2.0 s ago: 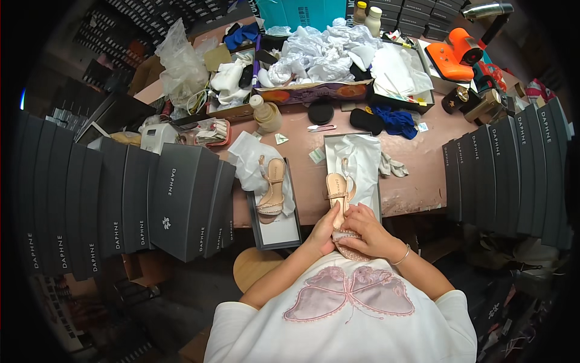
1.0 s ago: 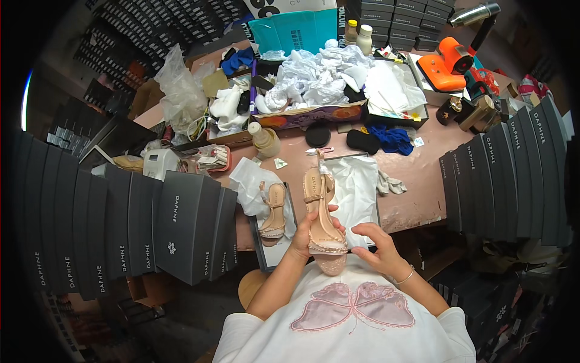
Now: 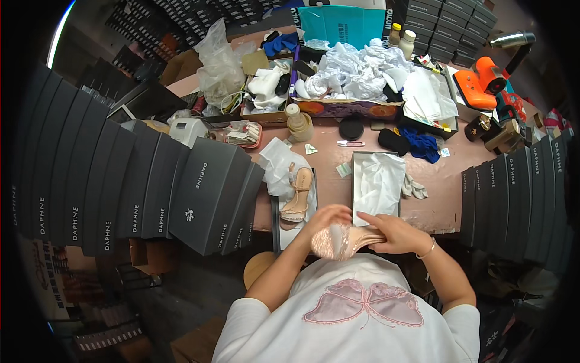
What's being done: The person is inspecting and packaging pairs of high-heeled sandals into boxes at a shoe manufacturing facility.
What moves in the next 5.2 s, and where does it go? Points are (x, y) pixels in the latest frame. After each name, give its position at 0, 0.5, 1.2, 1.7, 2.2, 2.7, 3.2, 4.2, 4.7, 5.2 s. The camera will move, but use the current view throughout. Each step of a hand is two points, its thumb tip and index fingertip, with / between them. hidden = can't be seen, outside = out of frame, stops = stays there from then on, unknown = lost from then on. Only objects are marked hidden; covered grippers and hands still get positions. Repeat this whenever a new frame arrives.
beige high-heeled sandal: (346, 240) (390, 203) (374, 211) (366, 207) (375, 204) (365, 212) (365, 216) (437, 195) (440, 200) (440, 200)
beige high-heeled sandal: (296, 197) (297, 175) (326, 217) (294, 208) (303, 208) (335, 212) (337, 214) (343, 202) (379, 197) (404, 199)
white translucent shoe bag: (281, 168) (281, 168) (281, 168) (281, 168) (281, 168) (281, 168) (281, 168) (281, 168) (281, 168) (323, 136)
left hand: (338, 211)/(343, 207) (299, 186)/(280, 169) (317, 193)/(337, 201) (289, 229)/(285, 217) (299, 225)/(304, 221) (326, 218)/(340, 220) (325, 224)/(345, 227) (341, 225)/(336, 217) (320, 164)/(308, 151) (335, 168)/(330, 167)
right hand: (375, 246)/(363, 213) (405, 213)/(382, 206) (393, 215)/(366, 217) (372, 220)/(380, 209) (382, 220)/(378, 214) (376, 217)/(363, 218) (372, 223)/(357, 223) (440, 203)/(439, 196) (378, 228)/(383, 201) (419, 214)/(396, 212)

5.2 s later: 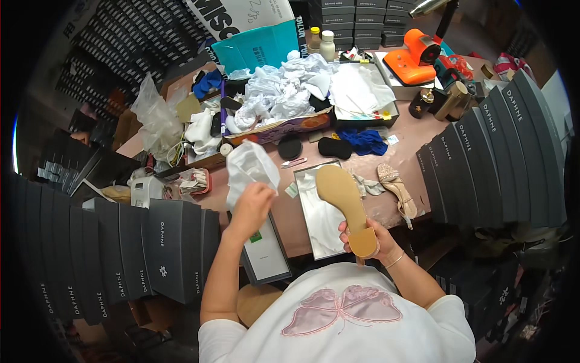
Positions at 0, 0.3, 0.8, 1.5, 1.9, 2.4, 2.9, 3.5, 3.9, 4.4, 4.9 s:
beige high-heeled sandal: (348, 209) (317, 238) (298, 244) (306, 232) (308, 225) (285, 191) (398, 218) (314, 218) (315, 212) (318, 209) (317, 216)
white translucent shoe bag: (251, 172) (277, 203) (267, 217) (295, 234) (298, 225) (278, 189) (391, 215) (315, 220) (313, 213) (316, 210) (315, 216)
white translucent shoe bag: (321, 213) (321, 213) (321, 213) (321, 213) (321, 213) (321, 213) (328, 208) (240, 184) (245, 207) (245, 207) (237, 202)
left hand: (274, 197)/(270, 197) (282, 230)/(276, 236) (265, 232)/(261, 228) (328, 268)/(331, 266) (306, 266)/(283, 248) (297, 233)/(286, 219) (319, 161)/(318, 159) (244, 211)/(243, 211) (320, 236)/(332, 221) (329, 230)/(326, 226) (280, 208)/(255, 194)
right hand: (368, 218)/(344, 222) (335, 240)/(315, 234) (302, 236)/(289, 239) (277, 219)/(270, 210) (283, 222)/(277, 207) (344, 233)/(322, 223) (387, 235)/(394, 219) (318, 226)/(324, 214) (333, 216)/(334, 216) (338, 216)/(339, 209) (332, 228)/(332, 217)

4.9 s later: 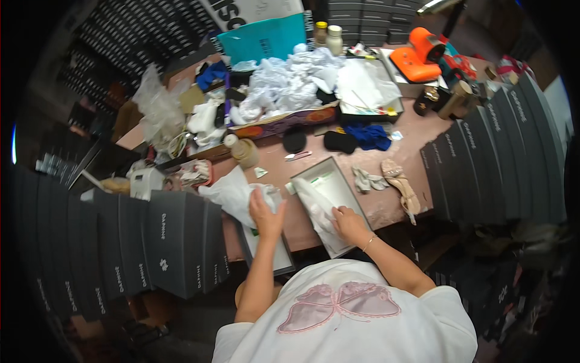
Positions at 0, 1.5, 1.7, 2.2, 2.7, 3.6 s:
beige high-heeled sandal: (401, 186) (328, 236) (334, 227) (328, 208) (364, 210) (349, 181)
white translucent shoe bag: (238, 196) (297, 201) (292, 194) (310, 200) (358, 201) (346, 179)
left hand: (282, 202)/(257, 188) (288, 221)/(289, 217) (295, 210)/(295, 202) (347, 246)/(355, 239) (371, 284)/(385, 266) (338, 189)/(341, 184)
right hand: (335, 222)/(334, 211) (337, 224)/(324, 229) (347, 217)/(331, 221) (348, 207)/(333, 200) (355, 205)/(352, 190) (355, 217)/(363, 188)

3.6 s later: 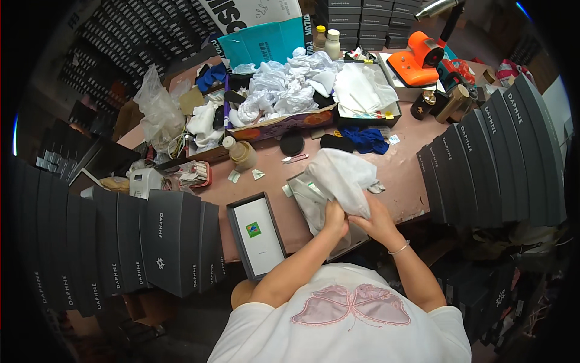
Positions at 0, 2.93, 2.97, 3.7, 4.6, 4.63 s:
gray shoebox lid: (168, 238) (168, 238) (168, 238) (315, 209) (251, 227) (251, 227)
left hand: (336, 192)/(340, 186) (285, 273)/(277, 264) (268, 278)/(258, 270) (299, 230)/(302, 229) (299, 223)/(292, 206) (305, 222)/(300, 207)
right hand: (352, 219)/(360, 191) (241, 257)/(242, 231) (217, 253)/(223, 225) (333, 207)/(337, 210) (330, 230)/(328, 216) (328, 229)/(328, 217)

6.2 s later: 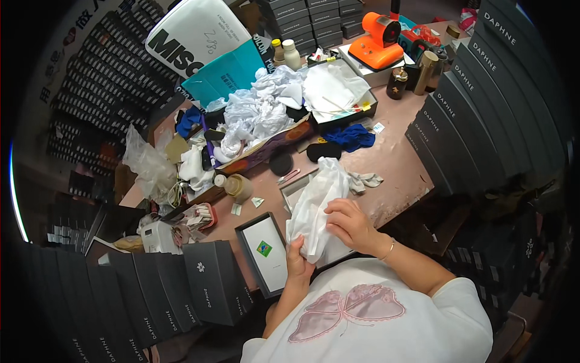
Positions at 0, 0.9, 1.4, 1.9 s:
sandal wrapped in white bag: (316, 209) (317, 225) (300, 225) (304, 253)
left hand: (303, 237)/(304, 220) (306, 256)/(307, 242) (290, 246)/(294, 237) (278, 253)/(272, 243)
right hand: (328, 232)/(329, 224) (321, 235)/(318, 231) (307, 293)/(301, 288) (340, 248)/(339, 248)

